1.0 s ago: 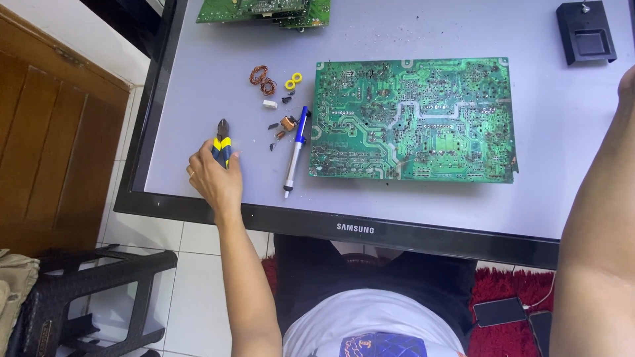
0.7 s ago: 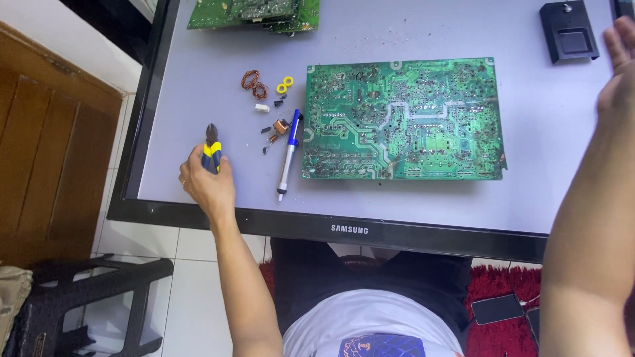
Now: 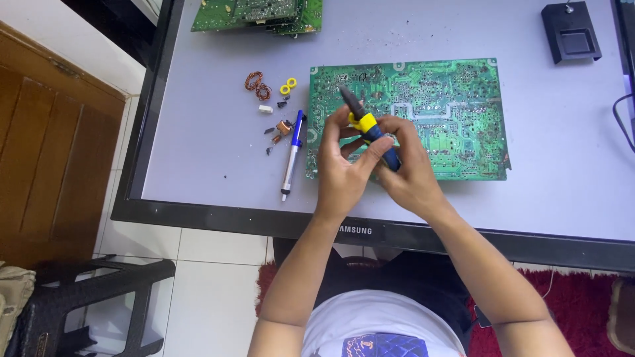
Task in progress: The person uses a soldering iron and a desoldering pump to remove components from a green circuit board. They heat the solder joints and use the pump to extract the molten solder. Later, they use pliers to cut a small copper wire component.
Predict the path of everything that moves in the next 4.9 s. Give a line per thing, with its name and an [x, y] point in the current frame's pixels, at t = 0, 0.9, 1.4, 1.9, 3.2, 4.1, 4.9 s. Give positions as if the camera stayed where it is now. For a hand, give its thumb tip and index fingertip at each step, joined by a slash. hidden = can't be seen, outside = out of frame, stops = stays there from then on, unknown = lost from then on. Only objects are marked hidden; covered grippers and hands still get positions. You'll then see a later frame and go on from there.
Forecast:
yellow and blue cutting pliers: [369, 126] [436, 91] [375, 143] [377, 139] [387, 129] [358, 147] [396, 117]
small copper wire coil: [277, 139] [270, 139] [308, 136] [330, 137] [352, 146] hidden [341, 117]
left hand: [389, 142]/[354, 106] [271, 145]/[268, 134] [300, 135]/[303, 124] [320, 137]/[321, 129] [356, 149]/[349, 135] [365, 150]/[358, 142] [336, 119]/[341, 106]
right hand: [374, 157]/[377, 133] [427, 111]/[425, 115] [369, 154]/[383, 149] [373, 157]/[382, 148] [362, 158]/[372, 124] [368, 166]/[365, 131] [404, 131]/[412, 102]

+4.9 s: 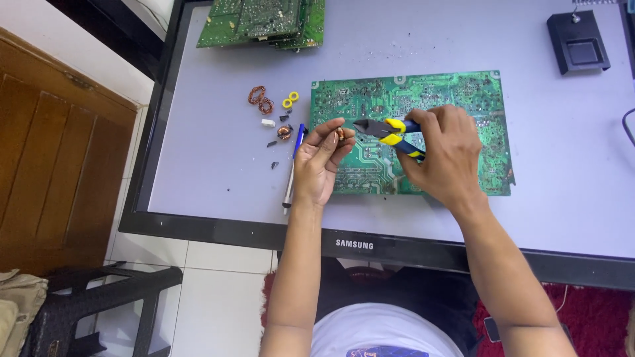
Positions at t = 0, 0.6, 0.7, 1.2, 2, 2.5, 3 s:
small copper wire coil: [340, 133] [363, 109] [364, 112] [362, 116] [360, 136] [367, 139] hidden
left hand: [334, 136]/[339, 123] [358, 110]/[363, 95] [359, 113]/[364, 98] [358, 118]/[359, 104] [356, 131]/[375, 129] [387, 141]/[383, 133] [402, 146]/[396, 145]
right hand: [402, 148]/[410, 120] [402, 142]/[426, 121] [401, 143]/[424, 122] [402, 145]/[422, 124] [399, 142]/[406, 127] [385, 158]/[410, 154] [415, 140]/[412, 132]

